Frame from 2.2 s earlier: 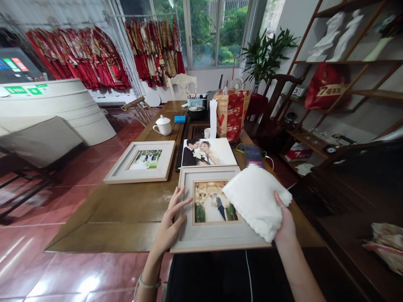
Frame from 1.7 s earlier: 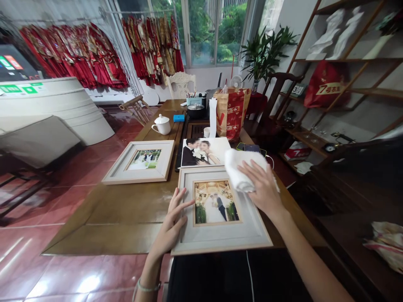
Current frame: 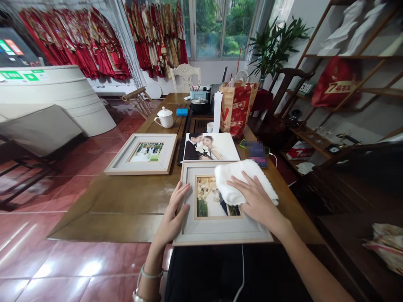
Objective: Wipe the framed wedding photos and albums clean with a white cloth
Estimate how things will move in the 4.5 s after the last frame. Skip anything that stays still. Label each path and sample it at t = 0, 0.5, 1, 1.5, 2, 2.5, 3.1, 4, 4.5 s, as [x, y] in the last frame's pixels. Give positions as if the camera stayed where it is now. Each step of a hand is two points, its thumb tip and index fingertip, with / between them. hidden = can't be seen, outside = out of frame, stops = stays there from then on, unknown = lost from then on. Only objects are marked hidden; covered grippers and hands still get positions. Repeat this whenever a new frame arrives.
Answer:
white cloth: [243, 182] [231, 228] [208, 173] [202, 171] [240, 176] [228, 241] [229, 193] [240, 179] [258, 199]
left hand: [188, 203]/[191, 186] [190, 204]/[198, 192] [189, 207]/[200, 195] [188, 206]/[197, 196] [189, 205]/[197, 191] [192, 205]/[198, 191] [191, 206]/[197, 190] stops
right hand: [248, 206]/[226, 184] [258, 251]/[218, 235] [212, 184]/[195, 174] [210, 185]/[189, 180] [244, 197]/[222, 181] [263, 262]/[220, 256] [238, 219]/[207, 199] [244, 203]/[220, 184] [274, 227]/[243, 203]

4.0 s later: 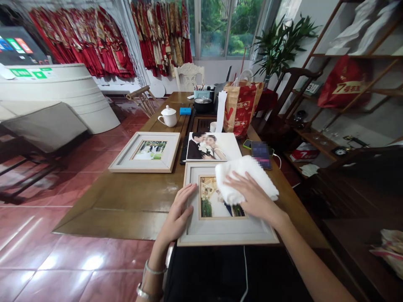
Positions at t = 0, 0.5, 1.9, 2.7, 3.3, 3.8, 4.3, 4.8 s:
white cloth: [244, 179] [262, 200] [231, 219] [238, 178] [242, 210] [247, 169] [238, 170] [230, 172]
right hand: [248, 203]/[223, 184] [278, 229]/[246, 204] [253, 240]/[218, 232] [241, 201]/[215, 183] [257, 226]/[237, 207] [252, 188]/[232, 170] unknown

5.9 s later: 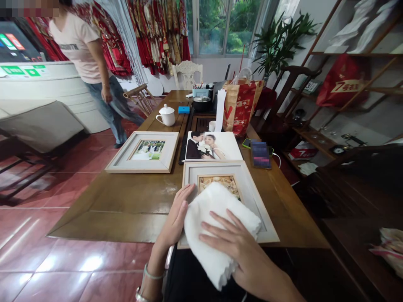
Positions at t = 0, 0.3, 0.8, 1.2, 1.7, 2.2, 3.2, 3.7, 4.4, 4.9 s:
white cloth: [219, 230] [241, 224] [248, 243] [253, 177] [213, 173] [245, 178] [247, 167] [257, 234] [250, 174] [260, 244]
left hand: [186, 201]/[195, 187] [184, 202]/[195, 187] [195, 207]/[198, 188] [193, 208]/[202, 196] [194, 207]/[203, 201] [195, 206]/[202, 194] [192, 206]/[200, 192] stops
right hand: [241, 260]/[200, 236] [265, 258]/[221, 238] [276, 269]/[233, 256] [257, 195]/[234, 178] [222, 191]/[198, 184] [251, 201]/[226, 182] [248, 184]/[230, 168] [278, 263]/[241, 239] [251, 193]/[230, 175] [281, 269]/[252, 251]

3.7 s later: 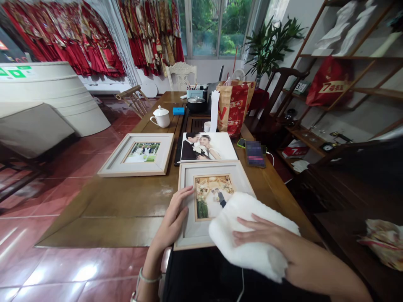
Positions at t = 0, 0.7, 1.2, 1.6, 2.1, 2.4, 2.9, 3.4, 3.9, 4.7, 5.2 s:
white cloth: [252, 232] [244, 173] [255, 241] [240, 201] [214, 241] [234, 218] [223, 185] [243, 183] [209, 175] [202, 168] [244, 169]
left hand: [187, 207]/[195, 193] [187, 207]/[196, 195] [187, 207]/[196, 195] [188, 205]/[195, 192] [180, 202]/[195, 190] [190, 208]/[199, 196] [190, 207]/[197, 194] [189, 207]/[201, 200] stops
right hand: [273, 259]/[236, 237] [246, 192]/[225, 175] [276, 265]/[247, 249] [243, 230]/[215, 201] [240, 278]/[192, 259] [256, 247]/[215, 231] [234, 206]/[204, 193] [254, 203]/[225, 190] [222, 192]/[194, 188] [211, 182]/[186, 175] [247, 185]/[227, 170]

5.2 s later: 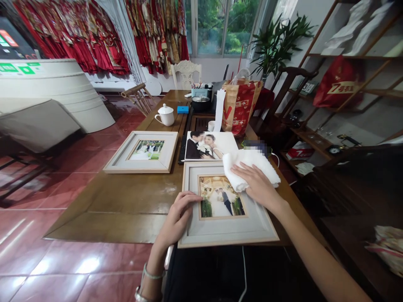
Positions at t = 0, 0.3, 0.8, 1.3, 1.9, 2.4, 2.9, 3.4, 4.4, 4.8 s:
white cloth: [249, 169] [237, 194] [248, 171] [235, 200] [244, 165] [256, 227] [208, 177] [249, 185] [251, 186] [249, 232]
right hand: [252, 186]/[231, 169] [252, 220]/[217, 204] [247, 183]/[228, 168] [253, 221]/[218, 211] [249, 182]/[228, 166] [274, 248]/[237, 228] [219, 192]/[189, 182] [262, 198]/[233, 187] [261, 210]/[231, 191] [275, 261]/[226, 239]

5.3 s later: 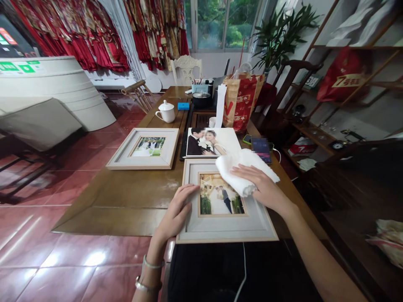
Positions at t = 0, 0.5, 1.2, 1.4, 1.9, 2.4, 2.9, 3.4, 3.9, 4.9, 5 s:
white cloth: [244, 172] [230, 231] [215, 234] [246, 231] [243, 163] [253, 233] [253, 174] [254, 235] [241, 165] [231, 194] [234, 211]
left hand: [191, 202]/[200, 188] [190, 199]/[200, 187] [185, 197]/[199, 188] [195, 205]/[201, 188] [193, 204]/[203, 192] [192, 203]/[204, 192] [193, 204]/[204, 193] [192, 203]/[204, 192] [192, 204]/[204, 193] [192, 201]/[204, 196] [193, 200]/[203, 201]
right hand: [254, 189]/[229, 173] [258, 257]/[215, 250] [235, 262]/[195, 252] [270, 261]/[227, 241] [245, 178]/[226, 162] [271, 268]/[229, 239] [249, 190]/[236, 168] [291, 264]/[242, 246] [245, 183]/[223, 168] [246, 218]/[211, 200] [254, 240]/[210, 222]

